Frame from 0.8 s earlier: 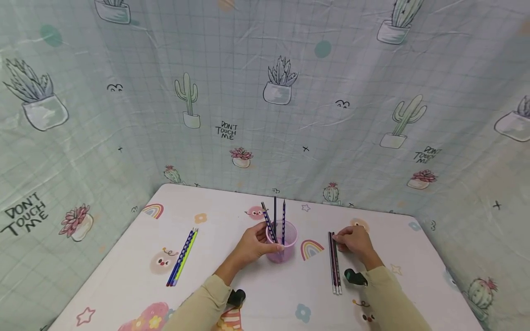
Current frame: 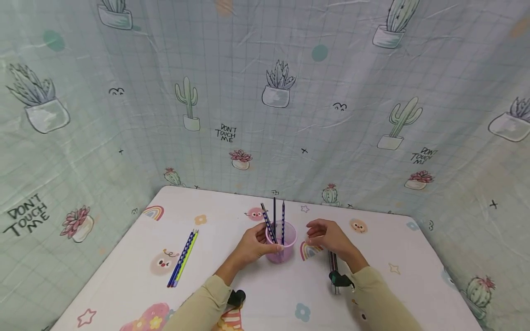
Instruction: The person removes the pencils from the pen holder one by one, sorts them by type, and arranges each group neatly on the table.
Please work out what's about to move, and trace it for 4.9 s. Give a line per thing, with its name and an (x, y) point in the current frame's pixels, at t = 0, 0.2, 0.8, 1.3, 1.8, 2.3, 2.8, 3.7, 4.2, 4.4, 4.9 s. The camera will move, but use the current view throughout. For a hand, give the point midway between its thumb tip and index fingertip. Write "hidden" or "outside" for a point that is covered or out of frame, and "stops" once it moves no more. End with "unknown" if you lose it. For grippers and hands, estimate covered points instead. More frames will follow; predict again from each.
blue patterned pencil: (269, 229) (269, 229) (269, 229) (269, 229) (270, 231) (260, 216) (219, 218) (192, 247) (192, 253) stops
left hand: (276, 236) (277, 236) (277, 238) (268, 219) (267, 217) (251, 193) (216, 191) (199, 218) (199, 226) (198, 228) (197, 234)
right hand: (306, 235) (293, 237) (278, 243) stops

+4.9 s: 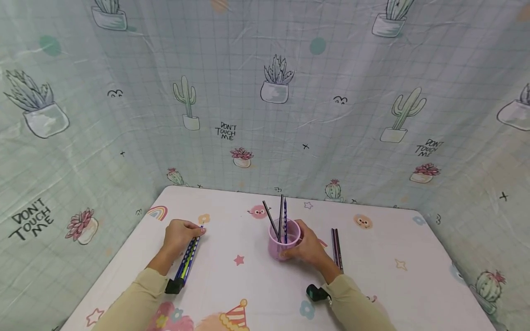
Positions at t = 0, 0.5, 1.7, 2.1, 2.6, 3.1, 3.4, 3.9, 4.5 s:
black striped pencil: (272, 222) (272, 222) (272, 222) (272, 222) (272, 222) (272, 222) (272, 222) (265, 210) (279, 219)
left hand: (200, 232) (200, 233) (198, 238) (198, 234) (240, 227) (281, 234) (282, 232) (280, 228) (285, 229)
right hand: (282, 240) (282, 240) (282, 240) (281, 240) (282, 239) (285, 237) (287, 218) (263, 213) (274, 199)

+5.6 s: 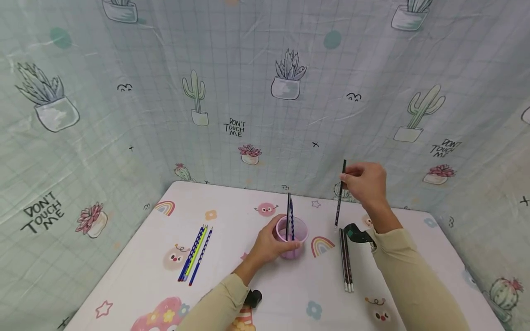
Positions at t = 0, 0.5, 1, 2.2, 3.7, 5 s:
black striped pencil: (340, 193) (352, 213) (357, 234) (354, 258) stops
right hand: (341, 174) (350, 194) (354, 214) (352, 237) (349, 244) (291, 237)

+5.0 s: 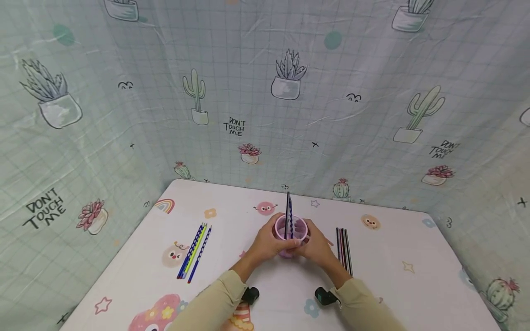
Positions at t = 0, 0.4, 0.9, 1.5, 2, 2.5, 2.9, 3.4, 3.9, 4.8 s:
blue patterned pencil: (291, 218) (291, 218) (290, 218) (288, 202) (269, 211) (239, 224) (220, 235) (210, 244) (207, 251) (201, 256)
left hand: (292, 229) (289, 219) (291, 205) (286, 184) (271, 191) (243, 203) (225, 213) (215, 225) (213, 234) (208, 241)

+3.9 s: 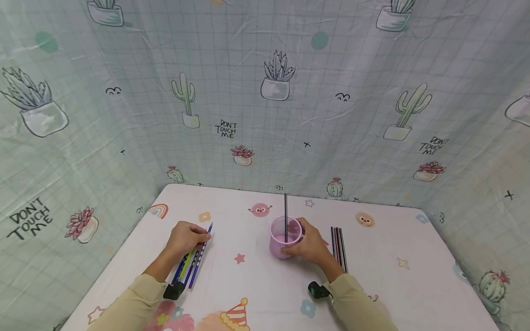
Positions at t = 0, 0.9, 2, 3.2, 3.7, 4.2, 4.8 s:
left hand: (206, 237) (202, 244) (228, 236) (282, 232) stops
right hand: (283, 239) (283, 239) (283, 240) (283, 239) (294, 223) (281, 204) (288, 192)

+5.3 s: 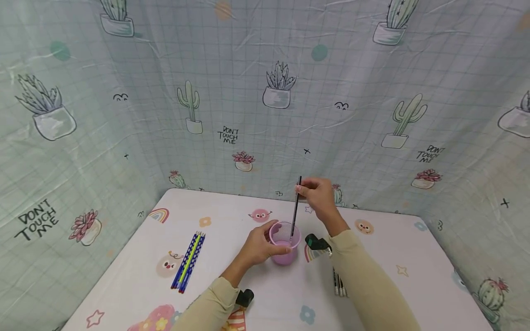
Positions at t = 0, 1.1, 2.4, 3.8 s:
black pencil: (296, 208) (326, 207) (348, 234) (349, 264)
right hand: (295, 187) (325, 184) (344, 211) (344, 242)

